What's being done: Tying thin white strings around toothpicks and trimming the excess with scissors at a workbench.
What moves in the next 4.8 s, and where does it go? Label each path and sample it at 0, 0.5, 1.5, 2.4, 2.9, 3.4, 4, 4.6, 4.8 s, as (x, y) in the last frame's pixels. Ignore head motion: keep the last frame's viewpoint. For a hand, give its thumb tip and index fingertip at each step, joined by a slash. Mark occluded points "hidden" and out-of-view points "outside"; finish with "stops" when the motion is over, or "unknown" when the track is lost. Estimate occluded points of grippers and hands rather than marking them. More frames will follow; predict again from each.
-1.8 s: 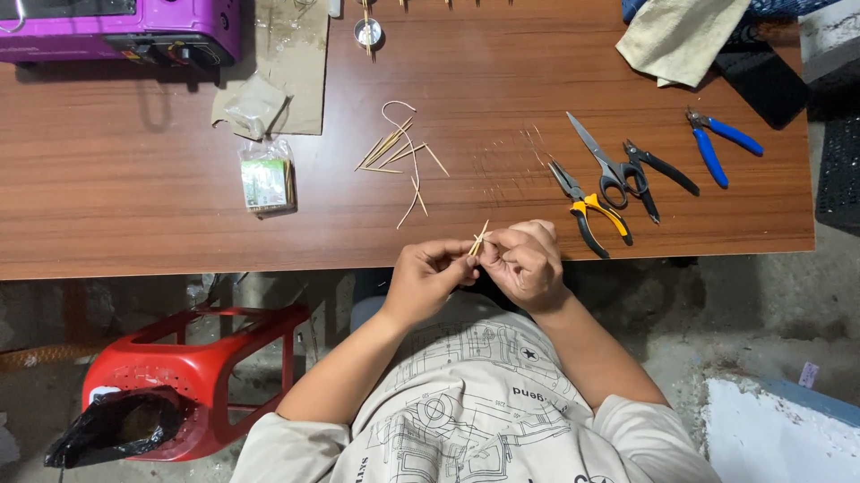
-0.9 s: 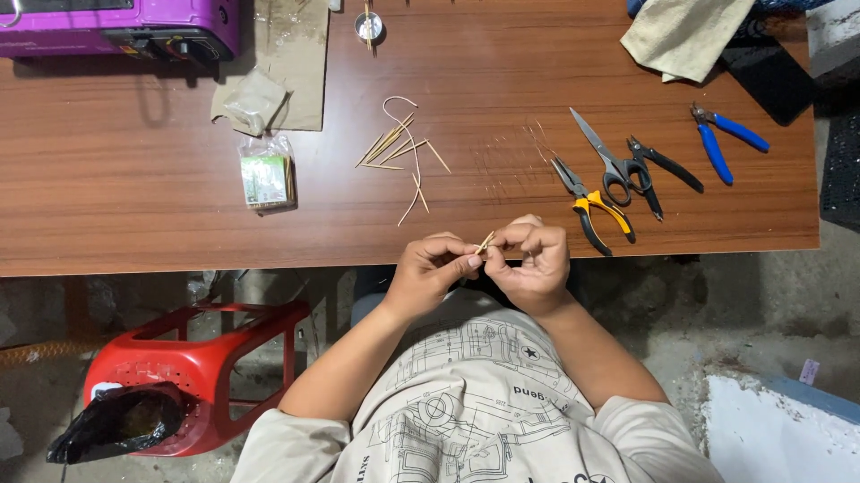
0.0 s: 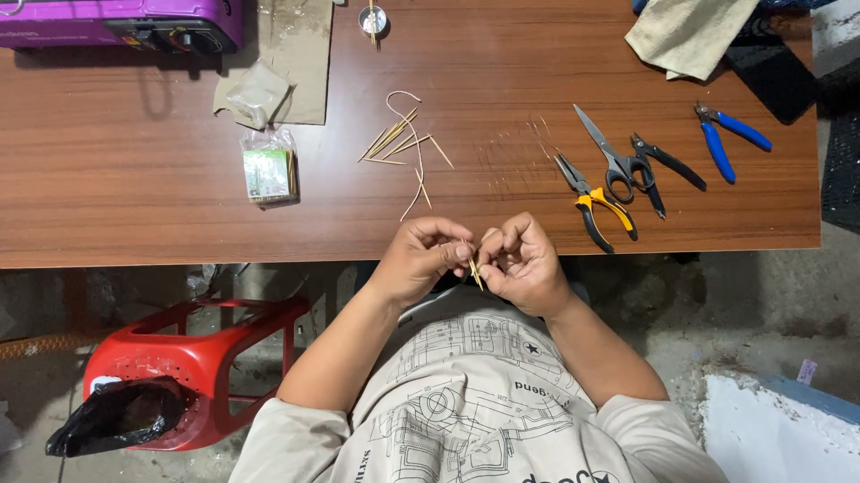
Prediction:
toothpick pair tied with white string: (474, 271) (480, 246) (468, 222) (460, 198) (456, 196) (460, 199) (454, 199) (459, 208) (459, 208)
yellow-handled needle-nose pliers: (590, 197) (590, 197) (590, 197) (590, 197) (590, 197) (590, 197) (614, 209) (509, 251) (508, 252)
left hand: (471, 249)/(470, 235) (485, 281)/(485, 263) (466, 237)/(464, 227) (461, 209)/(458, 205) (458, 207)/(453, 202) (463, 211)/(456, 205) stops
right hand: (475, 271)/(508, 247) (484, 236)/(512, 253) (489, 232)/(502, 206) (467, 204)/(471, 201) (468, 208)/(473, 200) (581, 232)/(604, 210) (624, 220)/(631, 230) (526, 251)/(515, 264) (524, 256)/(518, 270)

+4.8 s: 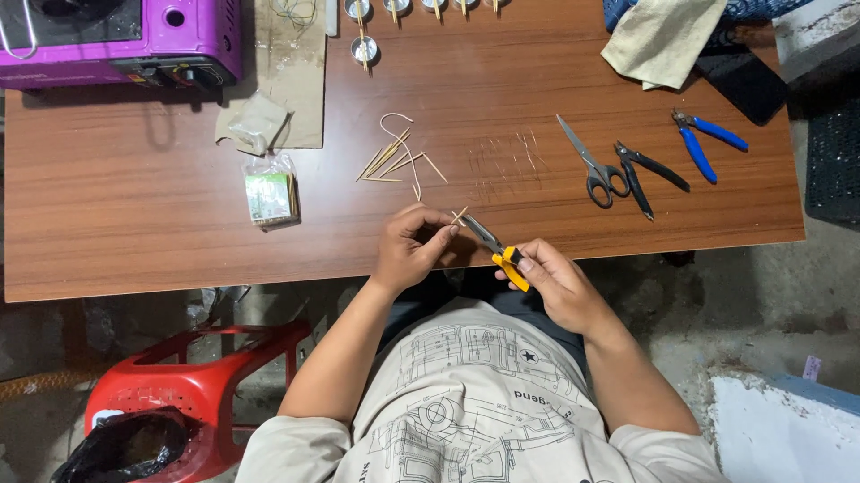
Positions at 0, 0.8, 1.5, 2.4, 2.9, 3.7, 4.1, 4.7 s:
left hand: (456, 226)/(454, 221) (457, 225)/(455, 220) (447, 218)/(449, 208) (466, 247)/(466, 233) (469, 234)/(465, 230) (464, 246)/(464, 234) (473, 246)/(466, 235) (443, 226)/(439, 197)
right hand: (522, 261)/(518, 276) (519, 253)/(513, 268) (516, 264)/(510, 277) (509, 266)/(512, 268) (508, 267)/(505, 274) (508, 265)/(503, 273) (505, 270)/(502, 275) (505, 272)/(500, 279)

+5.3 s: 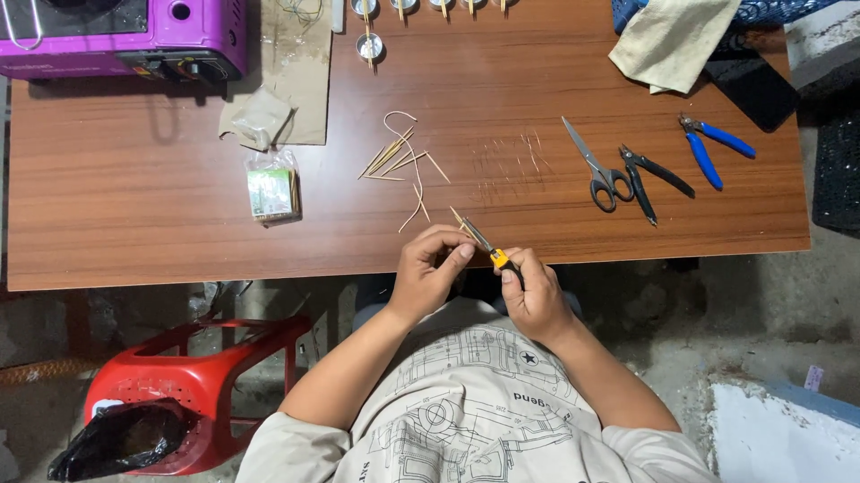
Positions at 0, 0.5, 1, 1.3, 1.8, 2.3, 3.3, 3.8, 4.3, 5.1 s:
yellow-handled needle-nose pliers: (499, 258) (498, 260) (497, 258) (493, 255) (524, 236) (497, 233) (499, 255) (490, 254) (489, 251) (495, 255)
left hand: (474, 246)/(476, 240) (470, 240)/(466, 230) (468, 239)/(463, 230) (465, 234)/(459, 225) (457, 229)/(458, 222) (456, 231)/(456, 224) (452, 232)/(450, 225) (453, 230)/(451, 223) (452, 225)/(452, 219) (452, 223)/(453, 222)
right hand: (507, 267)/(504, 273) (506, 272)/(503, 275) (504, 270)/(502, 272) (507, 270)/(501, 276) (533, 251)/(528, 254) (493, 253)/(487, 228) (502, 267)/(507, 269) (494, 269)/(505, 271) (493, 267)/(505, 270) (504, 264)/(491, 235)

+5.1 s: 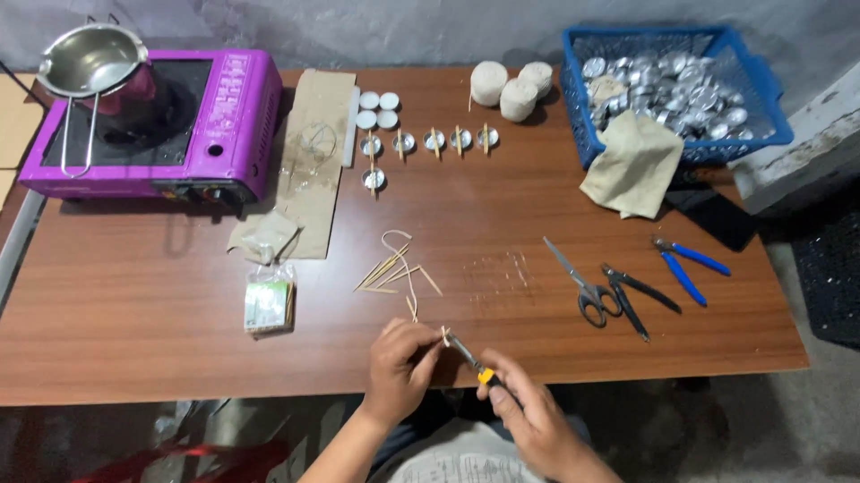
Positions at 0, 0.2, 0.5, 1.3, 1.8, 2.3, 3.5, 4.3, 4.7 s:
left hand: (441, 341)/(441, 341) (442, 342)/(444, 342) (447, 339)/(447, 337) (436, 358)/(444, 351) (460, 363)/(461, 361) (436, 329)/(436, 321) (467, 350)/(464, 349) (440, 327)/(433, 302) (468, 364)/(472, 350)
right hand: (495, 386)/(482, 353) (494, 391)/(481, 369) (495, 389)/(485, 364) (488, 395)/(479, 365) (488, 395)/(480, 366) (501, 395)/(480, 376) (497, 386)/(487, 358) (492, 390)/(480, 363) (495, 384)/(485, 354)

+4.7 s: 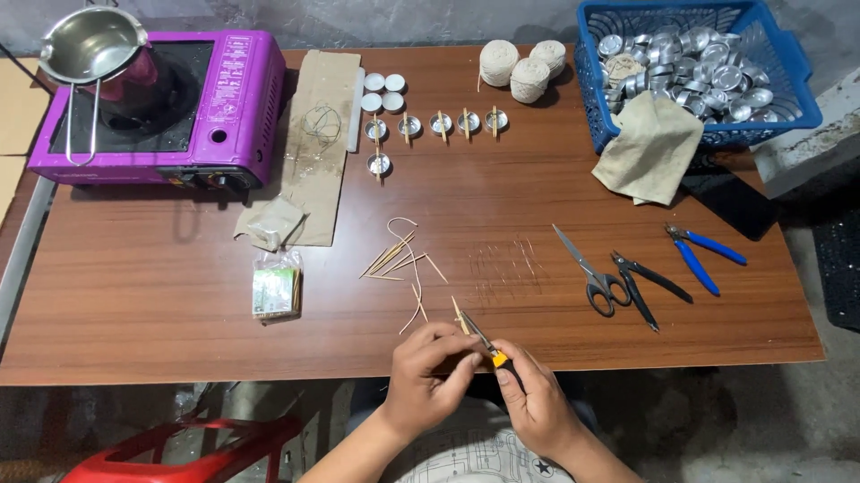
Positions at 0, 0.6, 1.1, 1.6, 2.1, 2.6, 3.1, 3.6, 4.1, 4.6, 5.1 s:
toothpick pair tied with white string: (461, 319) (463, 314) (458, 310) (456, 307) (449, 307) (449, 302) (465, 319) (467, 327) stops
yellow-handled needle-nose pliers: (499, 358) (497, 363) (499, 357) (497, 349) (535, 339) (563, 324) stops
left hand: (474, 354)/(478, 340) (451, 329)/(457, 322) (456, 323)/(458, 326) (453, 323)/(453, 325) (449, 322)/(448, 322) (448, 319)/(447, 310) (461, 327)/(461, 322) (462, 333)/(465, 324) stops
right hand: (502, 372)/(492, 342) (506, 369)/(477, 357) (510, 372)/(494, 340) (513, 363)/(514, 348) (553, 352)/(552, 337) (581, 322)/(583, 314) (524, 325)/(521, 314) (472, 325)/(470, 325) (474, 323)/(473, 327) (474, 320)/(473, 324) (469, 325)/(469, 329)

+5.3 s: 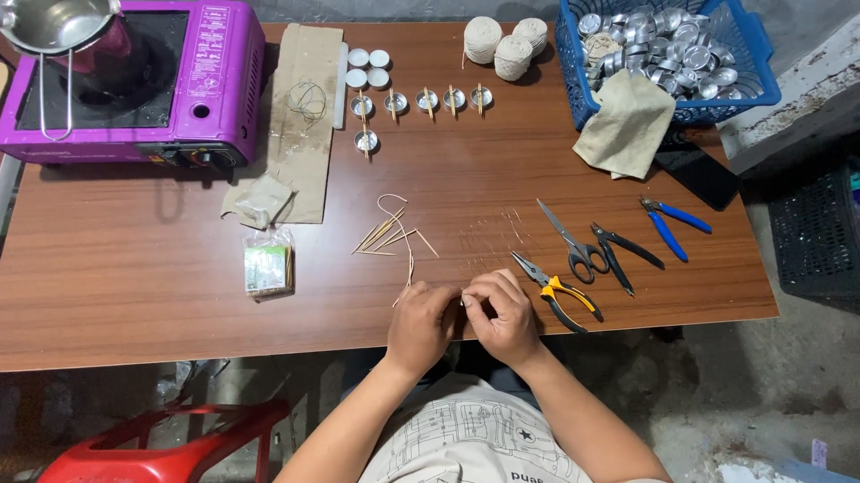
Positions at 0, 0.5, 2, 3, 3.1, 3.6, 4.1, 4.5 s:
toothpick pair tied with white string: (462, 301) (464, 296) (467, 298) (460, 301) (461, 301) (411, 269) (400, 242) (393, 139)
small aluminum tealight cup: hidden hidden (708, 35) (391, 143) stops
left hand: (452, 302)/(461, 295) (457, 301)/(464, 295) (464, 303)/(464, 298) (455, 308)/(457, 297) (454, 310)/(458, 299) (421, 280)/(418, 277) (401, 252)/(393, 239) (389, 257)/(383, 252)
right hand: (465, 293)/(465, 296) (477, 288)/(477, 279) (720, 32)/(729, 58) (410, 153)/(405, 142) (408, 156)/(406, 133) (420, 223)/(414, 204) (405, 240)/(403, 245) (401, 153)/(397, 165)

